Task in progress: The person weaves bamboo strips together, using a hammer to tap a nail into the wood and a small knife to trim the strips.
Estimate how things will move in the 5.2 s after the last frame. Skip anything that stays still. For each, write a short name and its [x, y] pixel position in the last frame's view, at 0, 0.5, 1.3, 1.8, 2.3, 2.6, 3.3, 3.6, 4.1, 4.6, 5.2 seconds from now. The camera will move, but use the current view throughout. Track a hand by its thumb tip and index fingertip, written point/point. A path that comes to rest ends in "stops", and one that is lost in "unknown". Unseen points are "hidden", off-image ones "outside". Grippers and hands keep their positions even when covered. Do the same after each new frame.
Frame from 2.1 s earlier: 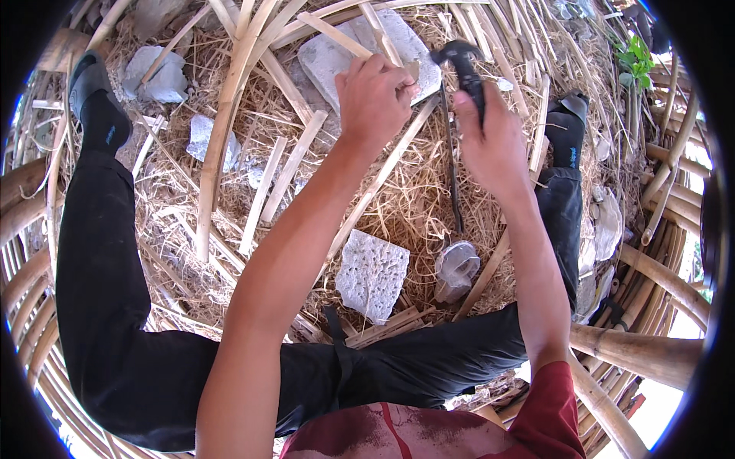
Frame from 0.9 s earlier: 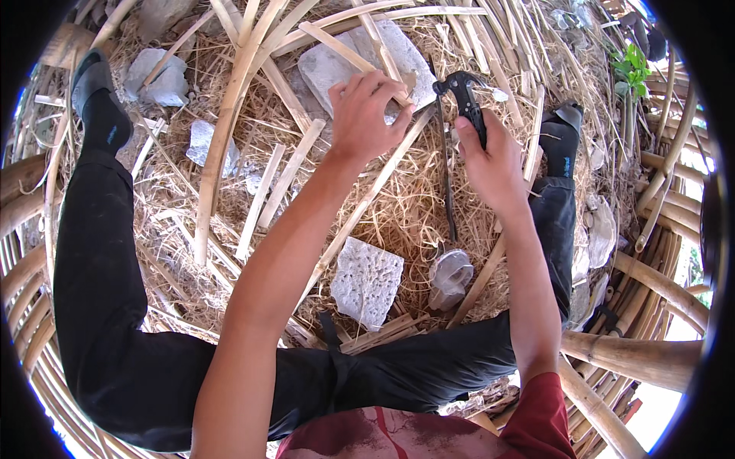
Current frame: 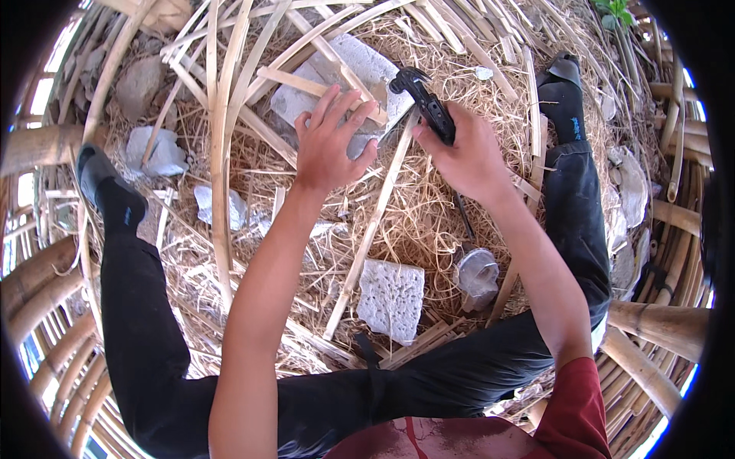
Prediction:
black claw hammer: [428, 106] [401, 100] [411, 95] [432, 107] [441, 90] [464, 16] [465, 24] [437, 74] [430, 82] [468, 37] [448, 68]
woven bamboo strip frame: [226, 101] [248, 59] [245, 64] [219, 125] [227, 136] [229, 147] [227, 143] [230, 136] [230, 141] [228, 146] [228, 135]
left hand: [369, 142]/[370, 105] [359, 146]/[361, 108] [361, 145]/[366, 108] [368, 141]/[369, 102] [376, 134]/[373, 92] [375, 134]/[373, 94] [373, 133]/[368, 94] [383, 132]/[368, 93] [392, 131]/[365, 89] [401, 128]/[368, 85] [397, 124]/[363, 86]
right hand: [418, 131]/[436, 129] [372, 126]/[394, 115] [378, 126]/[399, 109] [432, 129]/[441, 115] [431, 113]/[447, 116] [432, 67]/[448, 79] [455, 63]/[471, 88] [435, 95]/[455, 107] [425, 107]/[444, 121] [425, 85]/[445, 97] [435, 93]/[454, 112]

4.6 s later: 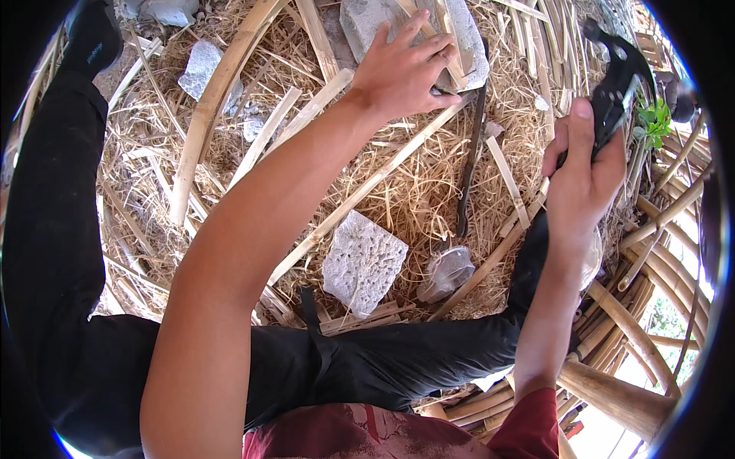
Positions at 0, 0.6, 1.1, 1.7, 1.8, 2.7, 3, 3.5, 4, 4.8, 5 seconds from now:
black claw hammer: [611, 98] [559, 92] [631, 108] [603, 101] [633, 122] [562, 103] [510, 119] [597, 101] [613, 119] [522, 104] [636, 106]
woven bamboo strip frame: [260, 17] [270, 6] [275, 3] outside outside outside outside outside outside outside outside
left hand: [454, 101]/[448, 46] [453, 96]/[444, 44] [451, 100]/[444, 45] [452, 100]/[443, 47] [454, 101]/[446, 48] [452, 96]/[444, 48] [444, 64]/[446, 50] [428, 61]/[439, 47] [427, 60]/[442, 48] [433, 58]/[447, 51] [427, 58]/[441, 50]
right hand: [554, 96]/[551, 113] [537, 102]/[536, 126] [572, 92]/[560, 112] [588, 102]/[571, 127] [589, 104]/[568, 126] [542, 114]/[534, 129] [495, 131]/[493, 144] [567, 101]/[554, 119] [585, 111]/[569, 123] [518, 112]/[512, 143] [605, 95]/[593, 103]

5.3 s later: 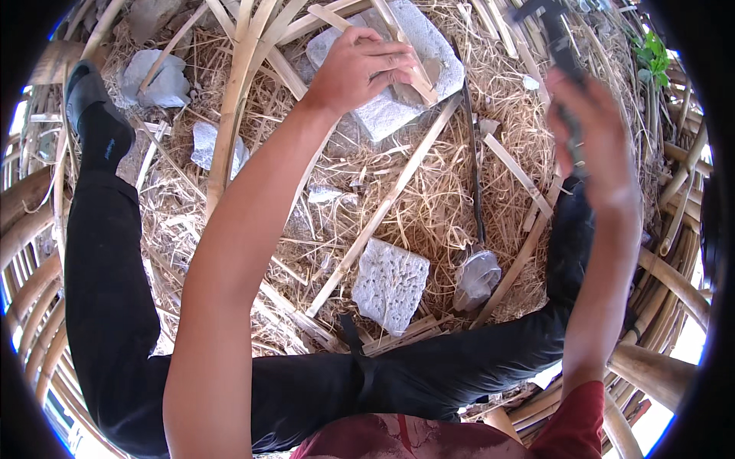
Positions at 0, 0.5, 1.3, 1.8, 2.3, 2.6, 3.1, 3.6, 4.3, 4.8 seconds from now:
black claw hammer: [563, 57] [530, 68] [492, 87] [533, 83] [505, 104] [497, 93] [534, 84] [495, 101] [479, 104] [465, 94]
right hand: [544, 73]/[541, 96] [525, 75]/[528, 98] [501, 97]/[501, 117] [528, 88]/[513, 104] [520, 102]/[499, 111] [513, 106]/[499, 121] [518, 93]/[503, 106] [469, 119]/[480, 127] [452, 123]/[467, 136] [411, 122]/[455, 109]

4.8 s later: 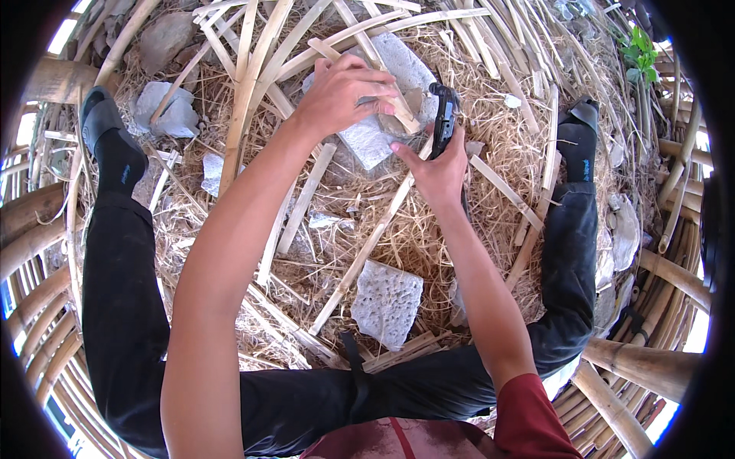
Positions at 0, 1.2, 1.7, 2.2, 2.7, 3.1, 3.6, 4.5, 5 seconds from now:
black claw hammer: [443, 117] [458, 135] [471, 112] [453, 126] [497, 94] [517, 79] [583, 98] [452, 127] [491, 92]
woven bamboo strip frame: [250, 80] [243, 92] [249, 86] [256, 90] [248, 97] [243, 104] [252, 94] [254, 90] [241, 98]
left hand: [388, 112]/[391, 95] [389, 107]/[395, 87] [392, 106]/[396, 88] [399, 102]/[404, 89] [390, 106]/[395, 91] [390, 99]/[393, 84] [391, 103]/[395, 90] [392, 106]/[397, 90] [385, 104]/[388, 88]
right hand: [394, 148]/[435, 131] [445, 155]/[457, 164] [467, 132]/[475, 143] [474, 136]/[484, 139] [482, 118]/[490, 140] [507, 101]/[509, 125] [512, 101]/[507, 123] [455, 135]/[462, 150] [478, 115]/[484, 139]

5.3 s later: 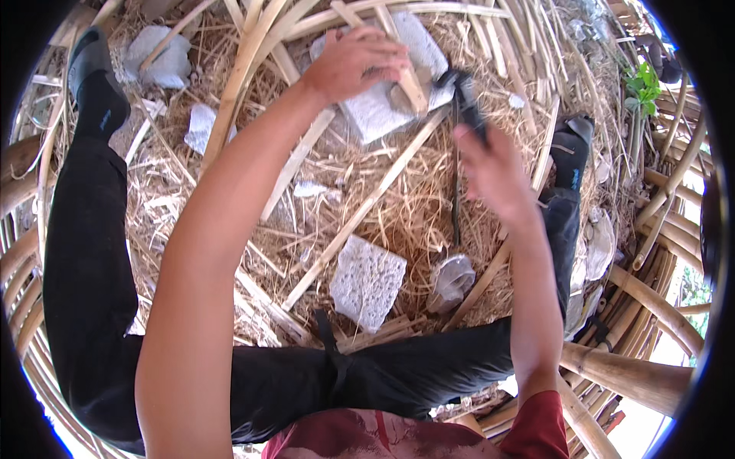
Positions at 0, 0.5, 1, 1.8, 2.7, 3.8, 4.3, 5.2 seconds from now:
black claw hammer: [469, 109] [481, 127] [452, 172] hidden [425, 170] [422, 169] [420, 163] [427, 184]
woven bamboo strip frame: [254, 46] [261, 40] [258, 34] outside outside outside outside [266, 17]
left hand: [401, 80]/[406, 64] [401, 78]/[409, 64] [396, 79]/[405, 62] [377, 86]/[404, 68] [416, 27]/[409, 7] unknown
right hand: [467, 125]/[467, 147] [456, 133]/[464, 146] [445, 190]/[458, 190] [408, 143]/[414, 139] [429, 196]/[445, 182] [422, 200]/[434, 188] [424, 195]/[430, 188] [423, 205]/[423, 198]

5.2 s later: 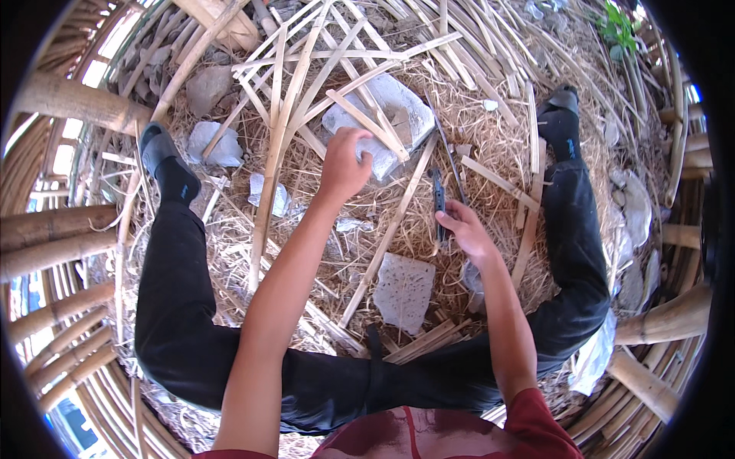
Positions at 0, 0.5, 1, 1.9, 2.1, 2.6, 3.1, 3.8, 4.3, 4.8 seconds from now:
black claw hammer: [439, 201] [436, 195] [432, 196] [435, 206] [426, 190] [446, 205] [423, 187] [439, 157] [422, 149] [417, 146]
woven bamboo strip frame: [284, 109] [280, 119] [282, 124] [280, 131] [282, 134] [277, 130] [279, 130] [282, 130] [280, 139] [282, 137]
left hand: [367, 155]/[371, 133] [384, 162]/[402, 125] [412, 108]/[393, 86] [413, 106]/[394, 84] [413, 107]/[395, 86] [407, 108]/[390, 86] unknown
right hand: [439, 218]/[440, 213] [433, 209]/[443, 211] [424, 203]/[433, 209] [432, 211]/[439, 199] [432, 189]/[441, 187] [432, 201]/[441, 197] [434, 195]/[436, 184] [435, 170]/[444, 154] [426, 164]/[432, 149] [429, 163]/[429, 144]

